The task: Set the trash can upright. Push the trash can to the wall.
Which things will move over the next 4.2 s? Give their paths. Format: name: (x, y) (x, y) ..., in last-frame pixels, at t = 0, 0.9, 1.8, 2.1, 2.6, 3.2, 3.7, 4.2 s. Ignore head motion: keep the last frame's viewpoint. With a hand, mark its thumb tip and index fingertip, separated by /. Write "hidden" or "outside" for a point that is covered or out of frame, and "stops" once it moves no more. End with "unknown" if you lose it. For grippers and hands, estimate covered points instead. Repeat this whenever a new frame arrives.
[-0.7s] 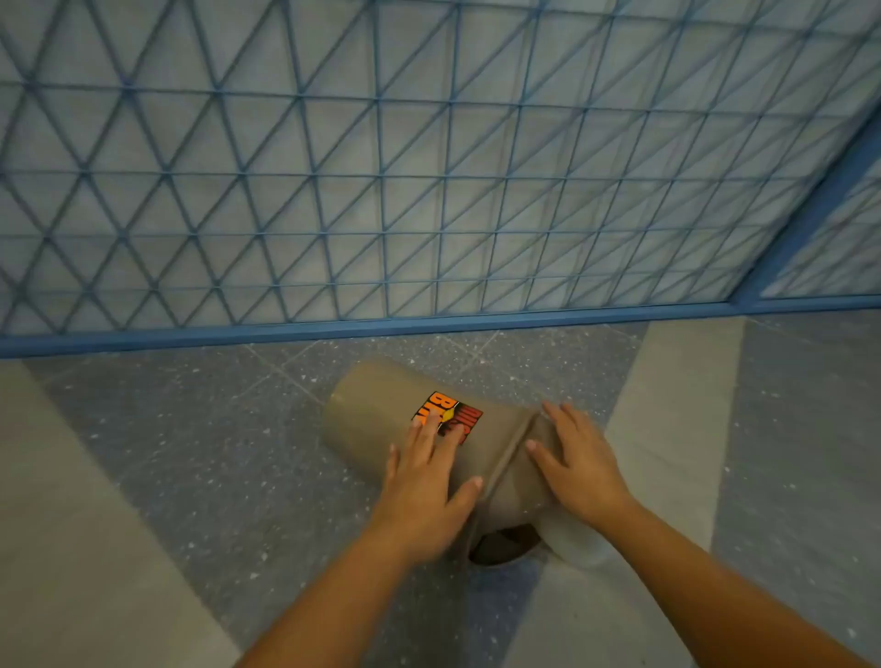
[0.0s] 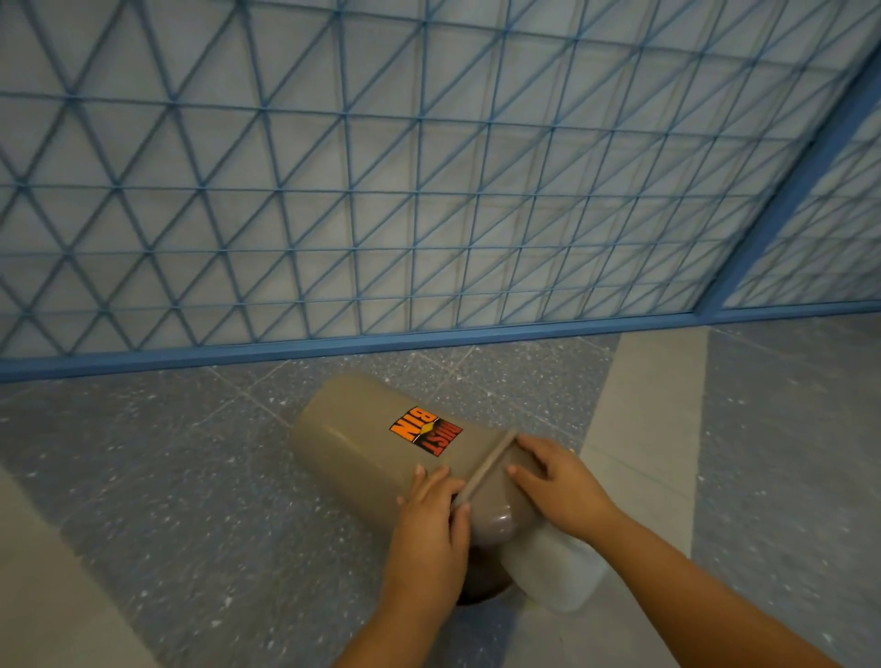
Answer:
brown trash can with white swing lid: (429, 475) (357, 416) (326, 427) (327, 427) (287, 418) (259, 410) (265, 349) (270, 333)
left hand: (462, 500)/(466, 479) (256, 399)/(270, 398) (227, 411)/(232, 402) (227, 455)/(223, 438) (189, 449)/(194, 440) (156, 438)/(163, 427) (181, 357)/(188, 352) (190, 340)/(195, 336)
right hand: (508, 467)/(511, 437) (448, 371)/(456, 341) (392, 418)/(415, 361) (415, 440)/(424, 394) (379, 425)/(370, 411) (349, 415)/(364, 383) (339, 344)/(354, 327) (341, 325)/(353, 312)

